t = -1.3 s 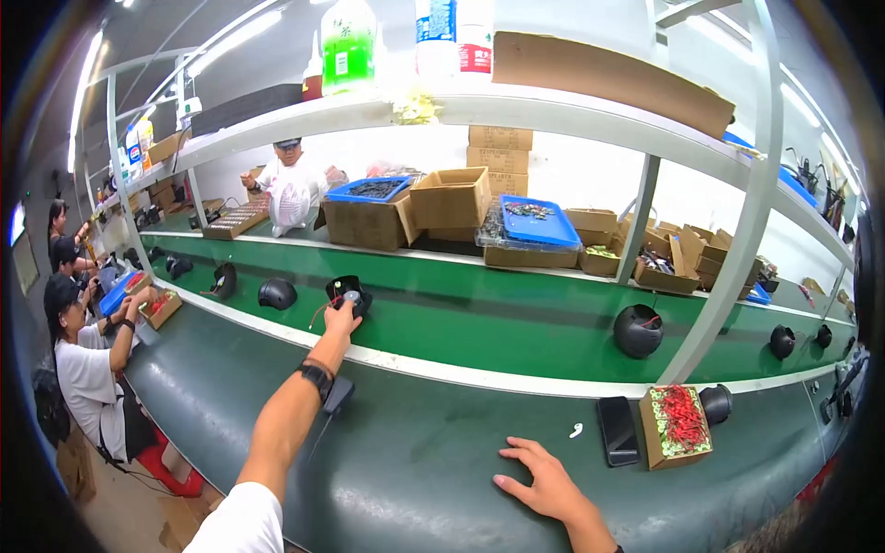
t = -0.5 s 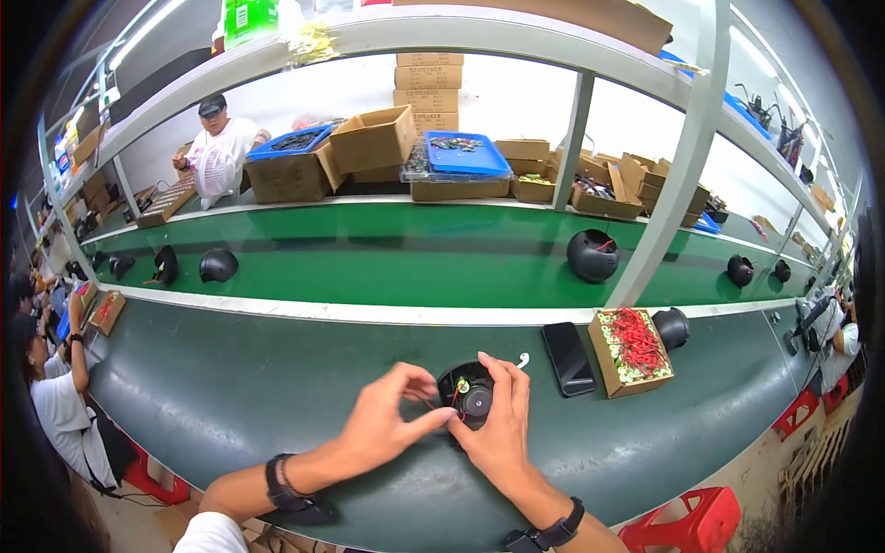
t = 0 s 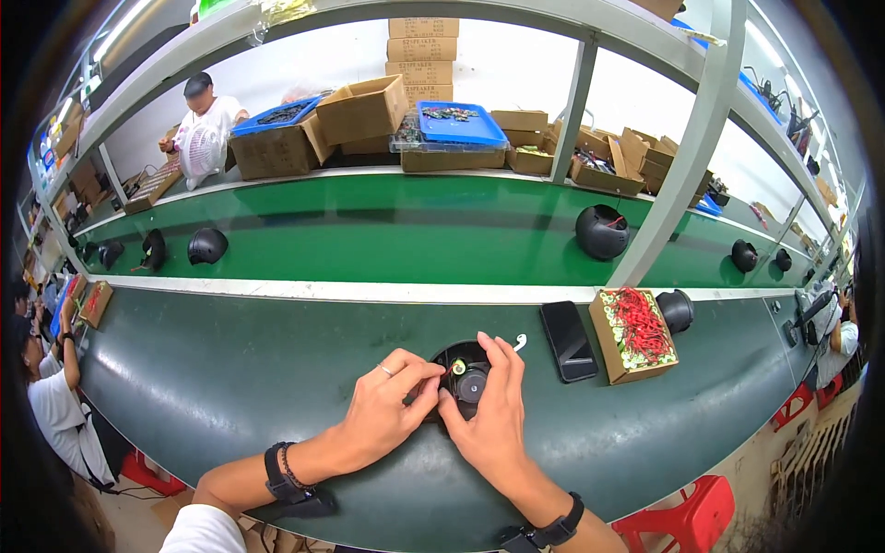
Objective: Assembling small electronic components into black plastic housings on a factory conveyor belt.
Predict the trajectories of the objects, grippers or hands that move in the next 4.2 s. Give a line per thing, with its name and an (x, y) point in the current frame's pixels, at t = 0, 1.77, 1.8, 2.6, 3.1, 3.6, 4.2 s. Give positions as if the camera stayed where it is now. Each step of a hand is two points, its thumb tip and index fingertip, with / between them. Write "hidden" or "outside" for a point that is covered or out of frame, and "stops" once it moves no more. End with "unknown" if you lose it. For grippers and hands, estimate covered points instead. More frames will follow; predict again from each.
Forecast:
black housing half with speaker and wires: (465, 380) (464, 371) (465, 371) (449, 340) (442, 333) (446, 351) (345, 370)
left hand: (436, 381)/(439, 370) (434, 381)/(436, 371) (435, 381)/(435, 371) (447, 348)/(439, 290) (449, 359)/(414, 291) (412, 330)/(425, 318) (352, 347)/(360, 340)
right hand: (442, 394)/(486, 333) (447, 378)/(484, 328) (448, 376)/(485, 328) (461, 378)/(491, 338) (455, 372)/(456, 376) (413, 419)/(413, 408) (614, 318)/(626, 300)

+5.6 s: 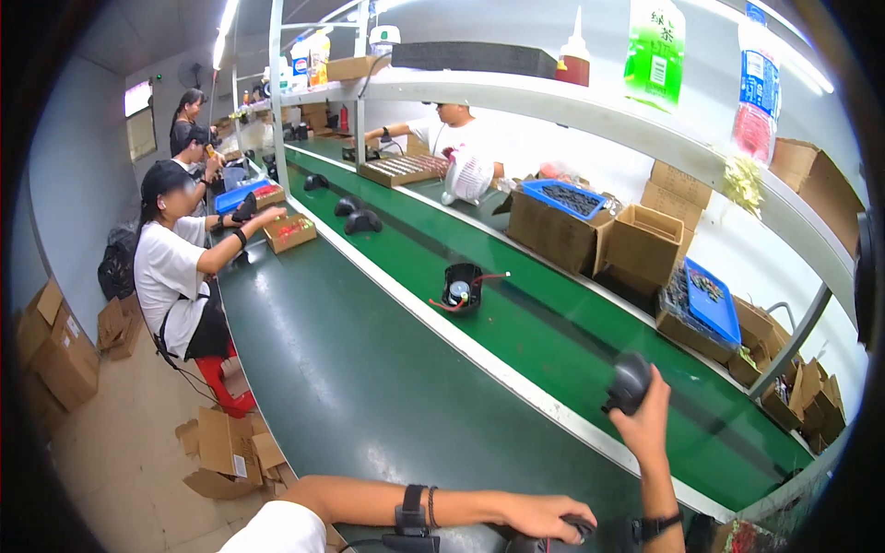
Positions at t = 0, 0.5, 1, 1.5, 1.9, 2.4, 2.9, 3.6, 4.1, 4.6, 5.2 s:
black housing half with speaker and wires: (553, 534) (559, 538) (564, 545) (564, 547) (562, 547) (565, 547) (565, 546) (568, 536) (595, 533) outside outside
black curved cover shell: (628, 383) outside outside outside outside outside outside outside (643, 546) outside outside
left hand: (576, 542)/(594, 529) (592, 523)/(611, 504) (594, 535)/(613, 518) (592, 538)/(610, 522) (592, 537)/(611, 523) (599, 521)/(611, 524) (602, 512)/(617, 520) (595, 499)/(611, 505) (584, 549)/(612, 474) outside/(606, 512) outside/(622, 511)
right hand: (620, 411)/(656, 366) outside/(631, 535) outside/(625, 535) outside/(622, 536) outside/(622, 539) outside/(621, 538) outside/(622, 535) outside/(639, 524) outside/(647, 520) outside/(682, 536) outside/(644, 540)

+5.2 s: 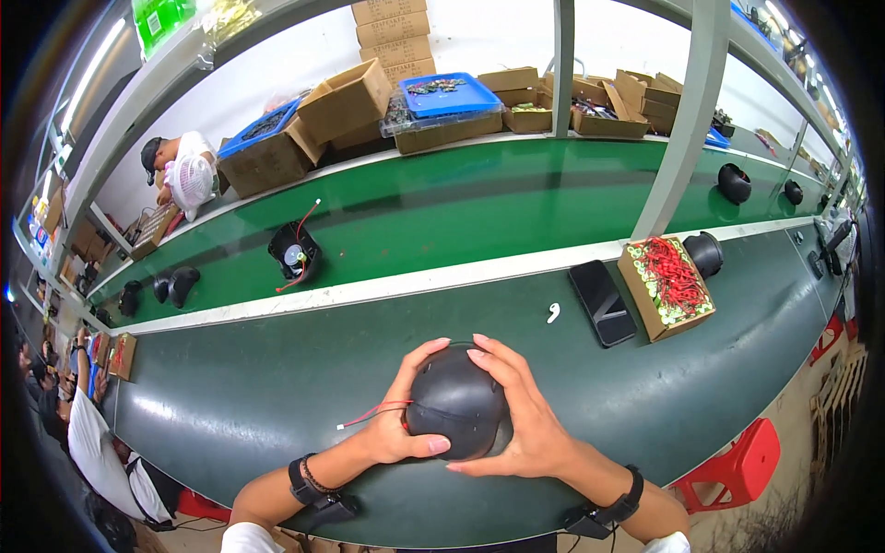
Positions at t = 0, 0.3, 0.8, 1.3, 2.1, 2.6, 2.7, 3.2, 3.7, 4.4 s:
black housing half with speaker and wires: (445, 418) (448, 413) (445, 411) (446, 412) (445, 404) (455, 408) (450, 406) (457, 417) (444, 396) (495, 200)
black curved cover shell: (460, 383) (461, 380) (459, 381) (463, 390) (422, 394) (443, 386) (439, 384) (452, 396) (439, 378) (495, 193)
black housing half with speaker and wires: (295, 253) (295, 253) (295, 253) (295, 253) (295, 253) (295, 253) (295, 253) (295, 253) (295, 253) (405, 237)
left hand: (450, 446)/(440, 337) (455, 456)/(444, 348) (463, 442)/(449, 337) (471, 464)/(440, 331) (470, 465)/(431, 339) (499, 482)/(422, 335) (489, 475)/(425, 334) (486, 463)/(464, 352) (473, 451)/(454, 329) (403, 246)/(390, 233)
right hand: (454, 463)/(473, 354) (456, 456)/(476, 358) (455, 464)/(479, 351) (493, 450)/(504, 325) (483, 467)/(505, 333) (534, 474)/(500, 342) (520, 464)/(504, 343) (471, 473)/(482, 346) (476, 445)/(506, 303) (476, 220)/(506, 167)

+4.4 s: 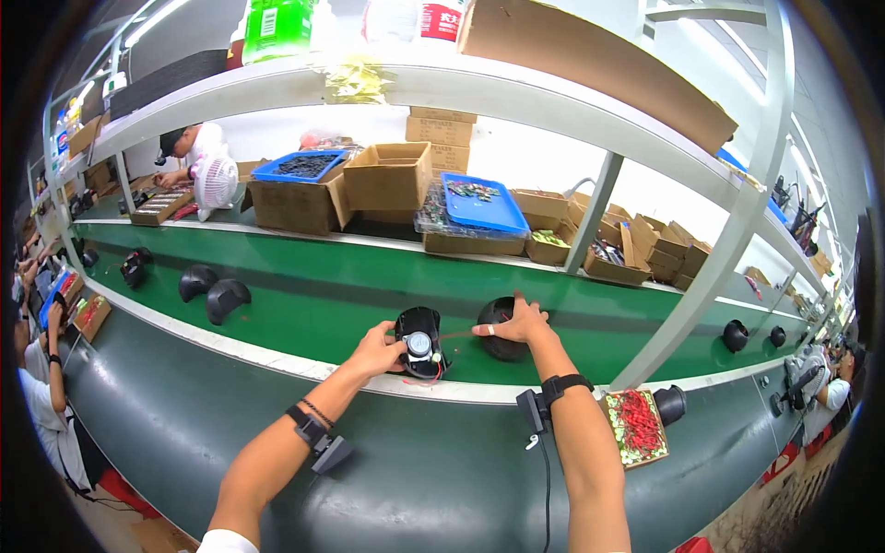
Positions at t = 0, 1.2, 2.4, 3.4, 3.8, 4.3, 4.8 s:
black housing half with speaker and wires: (505, 330) (603, 354) stops
black curved cover shell: (506, 324) (604, 349) stops
black housing half with speaker and wires: (419, 343) (401, 476) (420, 476) (423, 470) (430, 473) (431, 464) (420, 450)
left hand: (409, 344)/(396, 326) (387, 460)/(386, 452) (397, 474)/(397, 465) (397, 480)/(399, 474) (397, 484)/(402, 469) (420, 461)/(419, 410) (407, 451)/(393, 395)
right hand: (480, 339)/(517, 295) (421, 482)/(416, 436) (417, 487)/(427, 436) (418, 483)/(439, 432) (419, 473)/(450, 426) (431, 480)/(468, 425) (434, 466)/(443, 449)

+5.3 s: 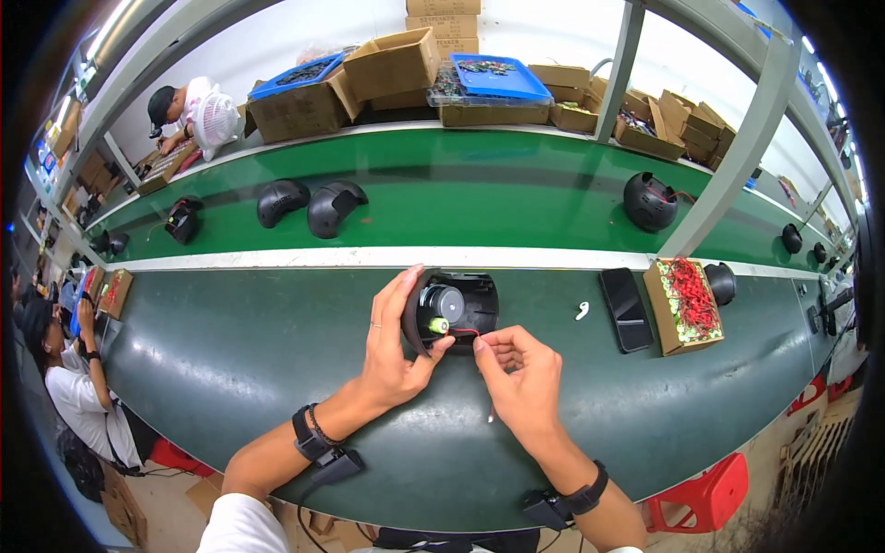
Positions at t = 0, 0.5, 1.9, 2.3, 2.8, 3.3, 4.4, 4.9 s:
black housing half with speaker and wires: (451, 311) (422, 299) (387, 390) (386, 402) (382, 401) (383, 401) (384, 388) (391, 381)
black curved cover shell: (335, 207) (335, 207) (411, 380) (412, 391) (406, 386) (408, 386) (417, 380) (427, 380)
left hand: (453, 340)/(411, 270) (397, 300)/(380, 271) (395, 359)/(400, 330) (395, 366)/(405, 340) (392, 368)/(403, 340) (395, 365)/(411, 336) (366, 346)/(404, 333) (358, 335)/(397, 317)
right hand: (478, 343)/(481, 344) (428, 364)/(435, 364) (415, 371)/(420, 329) (430, 374)/(419, 343) (436, 363)/(420, 343) (437, 366)/(420, 343) (449, 355)/(436, 332) (394, 436)/(449, 334)

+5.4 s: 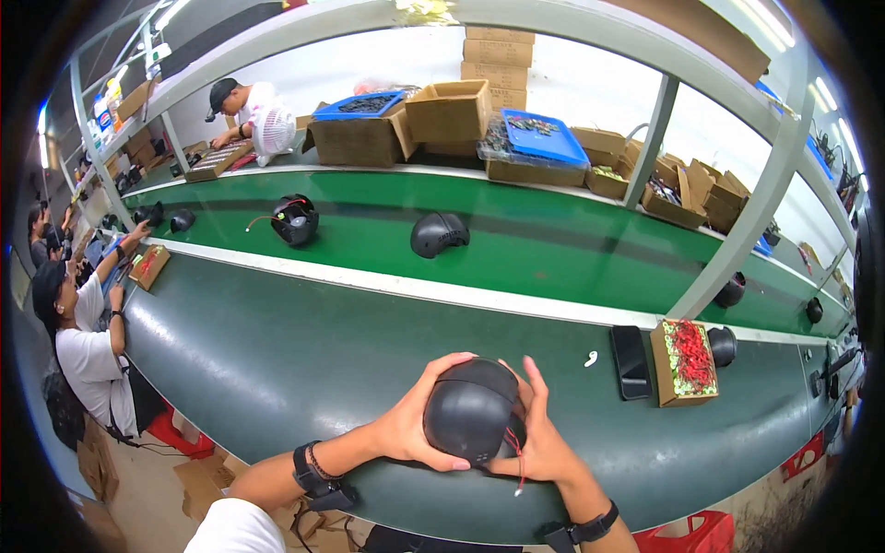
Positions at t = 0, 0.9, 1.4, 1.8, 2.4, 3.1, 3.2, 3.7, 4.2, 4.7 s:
black housing half with speaker and wires: (470, 422) (475, 435) (474, 432) (482, 431) (491, 444) (499, 445) (503, 449) (492, 454) (496, 453) (504, 453)
black curved cover shell: (476, 397) (485, 418) (485, 414) (491, 415) (500, 431) (508, 429) (514, 434) (524, 455) (527, 456) (517, 441)
left hand: (461, 468)/(466, 351) (469, 485)/(485, 402) (476, 488)/(486, 389) (484, 480)/(494, 391) (495, 483)/(495, 389) (508, 491)/(495, 383) (496, 502)/(495, 383) (482, 509)/(509, 409) (487, 507)/(514, 411) (477, 511)/(501, 395)
right hand: (482, 461)/(523, 361) (465, 464)/(494, 383) (468, 458)/(499, 382) (470, 453)/(518, 378) (476, 464)/(513, 395) (481, 489)/(518, 396) (484, 494)/(530, 406) (488, 514)/(547, 432) (491, 510)/(530, 440) (498, 497)/(510, 410)

